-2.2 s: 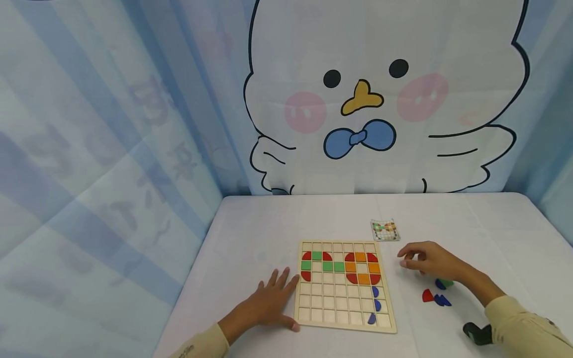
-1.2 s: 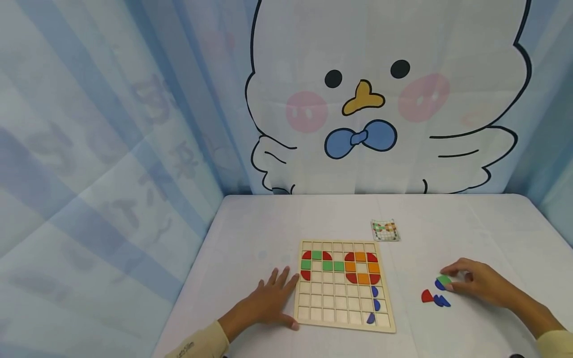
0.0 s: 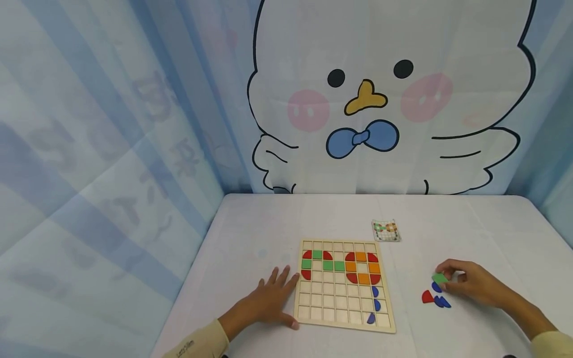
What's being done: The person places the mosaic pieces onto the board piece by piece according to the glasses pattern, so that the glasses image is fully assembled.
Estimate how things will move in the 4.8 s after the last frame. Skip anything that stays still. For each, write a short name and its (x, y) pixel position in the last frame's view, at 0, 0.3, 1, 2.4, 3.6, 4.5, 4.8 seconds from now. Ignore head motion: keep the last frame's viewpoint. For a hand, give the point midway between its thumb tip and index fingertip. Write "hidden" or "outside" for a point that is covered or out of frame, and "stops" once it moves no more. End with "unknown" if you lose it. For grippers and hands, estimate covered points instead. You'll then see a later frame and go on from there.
green square tile: (440, 278) (424, 268) (364, 261) (318, 275) stops
right hand: (436, 279) (422, 269) (365, 260) (319, 274) (317, 275) (374, 275) (400, 281)

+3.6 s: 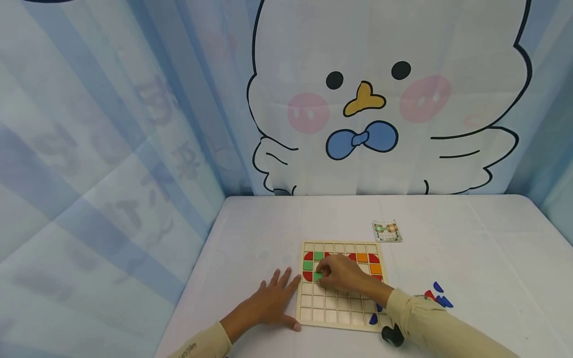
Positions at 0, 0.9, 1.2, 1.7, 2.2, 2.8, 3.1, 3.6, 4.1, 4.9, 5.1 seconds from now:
red quarter-circle tile: (429, 294) (429, 294) (429, 294) (428, 296) (422, 291) (405, 279) (394, 277) (371, 279) (356, 278) (339, 279) (336, 276)
right hand: (318, 277) (375, 276) (401, 282) (425, 294) (418, 293) (396, 282) (383, 282) (365, 282) (352, 279) (337, 282) (333, 281)

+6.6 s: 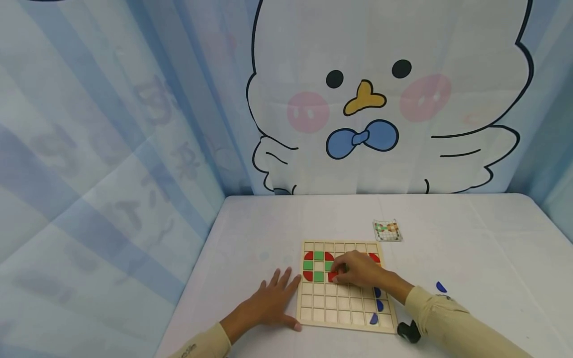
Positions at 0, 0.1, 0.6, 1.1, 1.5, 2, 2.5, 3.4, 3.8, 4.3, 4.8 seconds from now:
blue semicircle tile: (441, 287) (441, 287) (441, 287) (441, 287) (441, 287) (440, 286) (438, 285) (406, 273) (369, 274) (332, 282) (312, 287)
right hand: (333, 276) (331, 276) (329, 277) (336, 274) (388, 266) (438, 283) (436, 286) (402, 275) (368, 273) (332, 282) (312, 288)

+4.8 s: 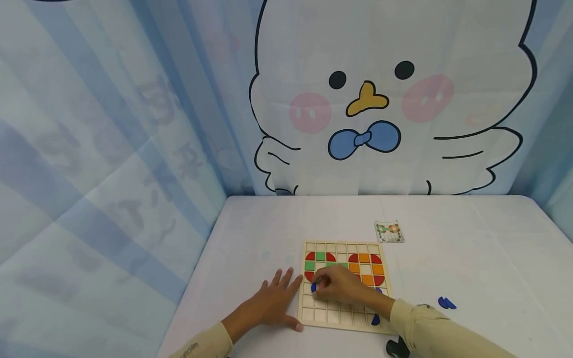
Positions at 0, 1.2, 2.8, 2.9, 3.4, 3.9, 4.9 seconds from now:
blue semicircle tile: (450, 303) (450, 303) (446, 299) (446, 298) (446, 296) (443, 294) (392, 279)
right hand: (314, 288) (316, 285) (442, 298) (441, 297) (444, 296) (440, 296) (388, 280)

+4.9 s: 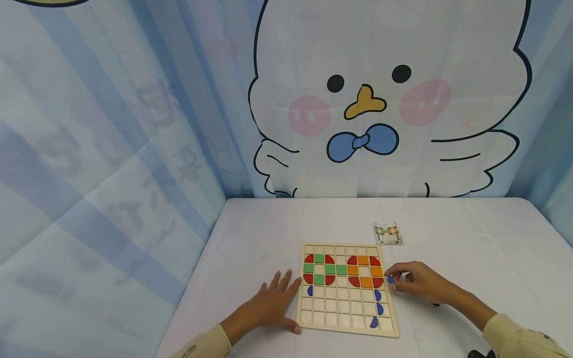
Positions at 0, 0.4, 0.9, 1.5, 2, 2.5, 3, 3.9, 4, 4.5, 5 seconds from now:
blue semicircle tile: (390, 280) (364, 281) (335, 289) (310, 300) stops
right hand: (387, 282) (362, 282) (335, 290) (309, 302) (307, 303) (309, 303) (319, 296) (419, 290) (424, 291) (429, 296) (430, 298)

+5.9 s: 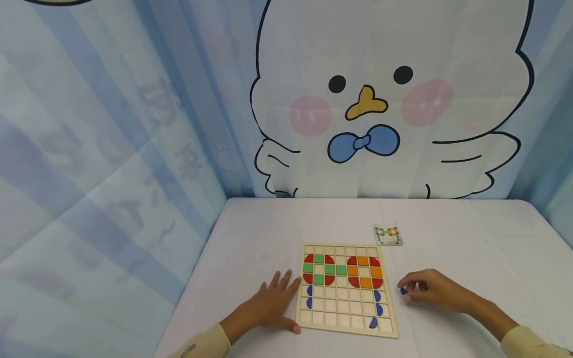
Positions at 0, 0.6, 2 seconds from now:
blue semicircle tile: (404, 290) (360, 295) hidden
right hand: (399, 292) (360, 295) unknown

